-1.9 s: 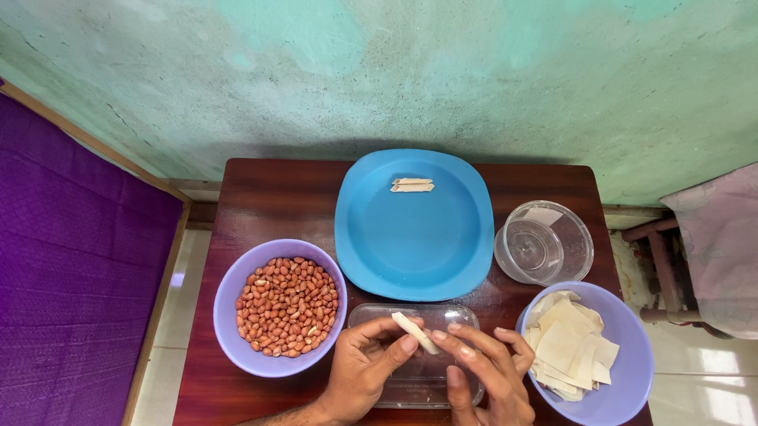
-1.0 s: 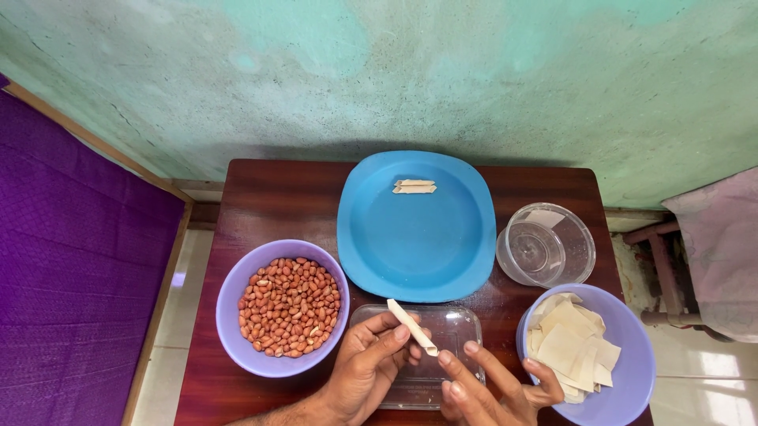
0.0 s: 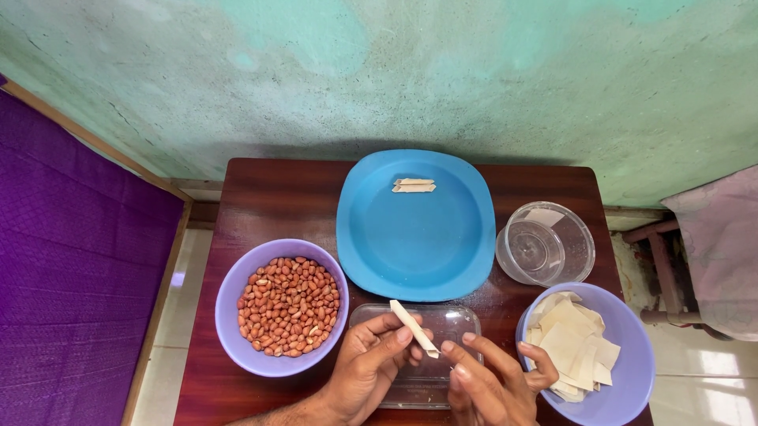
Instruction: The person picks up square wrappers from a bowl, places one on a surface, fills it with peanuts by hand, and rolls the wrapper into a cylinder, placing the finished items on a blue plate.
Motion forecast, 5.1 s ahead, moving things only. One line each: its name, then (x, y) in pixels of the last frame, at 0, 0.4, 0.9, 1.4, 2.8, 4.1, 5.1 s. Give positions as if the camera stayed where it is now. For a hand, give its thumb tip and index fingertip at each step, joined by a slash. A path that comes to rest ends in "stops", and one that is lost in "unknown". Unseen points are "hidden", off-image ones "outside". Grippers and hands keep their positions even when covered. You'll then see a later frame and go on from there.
right hand: (458, 371)/(461, 367) (451, 380)/(452, 374) (450, 387)/(442, 378) (437, 372)/(445, 334) (436, 383)/(433, 341) (432, 413)/(441, 345) (436, 404)/(440, 344)

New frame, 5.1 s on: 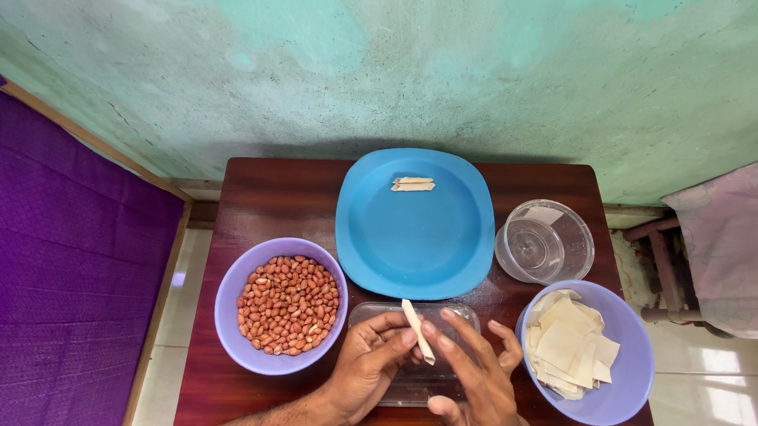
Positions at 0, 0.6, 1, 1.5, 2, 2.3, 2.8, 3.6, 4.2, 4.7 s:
rolled wrapper cylinder: (418, 331) (413, 327) (411, 331) (416, 336) (422, 342) (429, 344) (436, 340) (418, 190) (409, 192) (409, 192)
left hand: (416, 334)/(425, 324) (414, 336)/(422, 312) (418, 343)/(415, 325) (425, 353)/(424, 331) (414, 350)/(418, 322) (415, 342)/(419, 331) (425, 356)/(425, 316) (376, 197)/(375, 180) (389, 193)/(387, 184) (386, 192)/(383, 188)
right hand: (435, 402)/(439, 342) (415, 365)/(448, 331) (421, 343)/(427, 337) (427, 350)/(433, 339) (437, 352)/(437, 341) (446, 354)/(443, 336) (446, 347)/(448, 340) (426, 194)/(424, 190) (422, 197)/(423, 193) (424, 196)/(422, 185)

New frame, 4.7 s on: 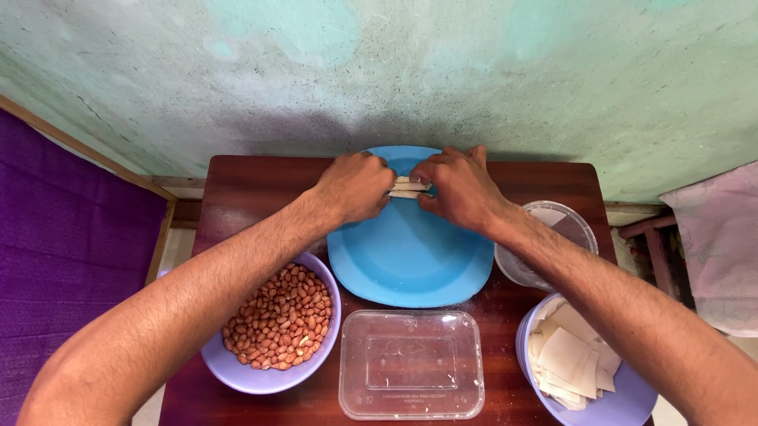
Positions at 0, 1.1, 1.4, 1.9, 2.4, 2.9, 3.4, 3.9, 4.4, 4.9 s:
left hand: (382, 194)/(379, 189) (387, 193)/(386, 181) (388, 193)/(385, 182) (383, 194)/(384, 181) (388, 175)/(369, 182) (373, 213)/(368, 213) (382, 316)/(367, 311) (449, 413)/(430, 422) outside (567, 364)/(565, 363)
right hand: (422, 198)/(421, 187) (430, 199)/(431, 186) (428, 199)/(431, 184) (429, 198)/(432, 185) (449, 187)/(454, 188) (462, 215)/(461, 216) (528, 317)/(513, 304) (609, 368)/(609, 364) (596, 401)/(603, 375) (570, 410)/(571, 353)

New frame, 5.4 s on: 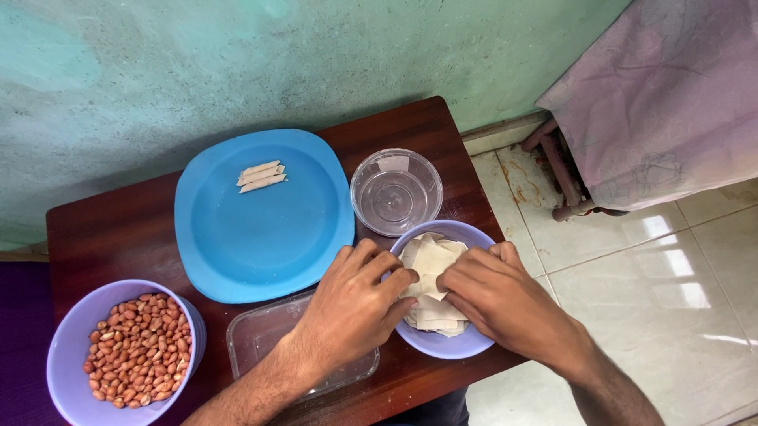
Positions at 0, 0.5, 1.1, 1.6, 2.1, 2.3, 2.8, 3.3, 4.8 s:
small stack of square wrappers: (428, 280) (424, 282) (404, 268) (405, 269) (444, 278) (449, 265) (444, 266) (439, 266) (420, 245)
left hand: (412, 299)/(409, 280) (423, 281)/(414, 280) (414, 261)/(403, 266) (415, 263)/(408, 263) (425, 255)/(434, 236) (425, 250)/(443, 237) (433, 269)/(442, 239) (451, 291)/(446, 235) (417, 250)/(419, 221)
right hand: (445, 292)/(447, 294) (451, 295)/(445, 266) (433, 319)/(438, 288) (444, 311)/(444, 295) (471, 284)/(460, 267) (468, 265)/(463, 235) (501, 262)/(493, 244) (454, 263)/(463, 257) (422, 311)/(419, 295)

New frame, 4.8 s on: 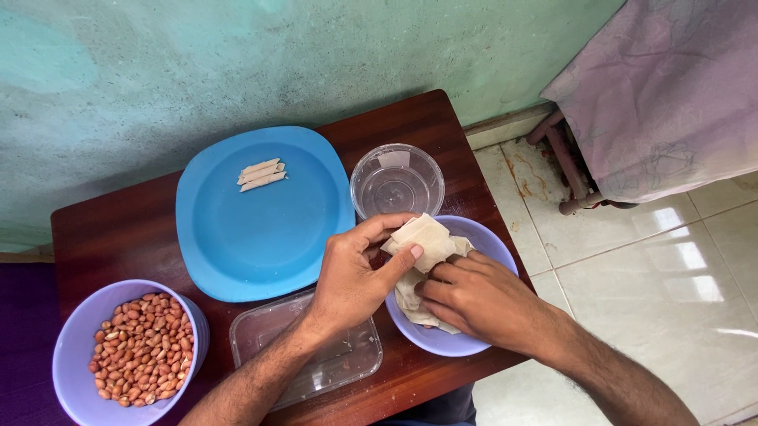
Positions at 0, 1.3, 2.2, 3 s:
small stack of square wrappers: (420, 243) (444, 266) (435, 261) (449, 263)
left hand: (417, 249)/(419, 219) (443, 286)/(445, 217) (422, 257)/(441, 230) (428, 275)/(452, 244)
right hand: (425, 309)/(421, 294) (462, 266)/(457, 237) (458, 264)/(446, 252) (493, 259)/(489, 249)

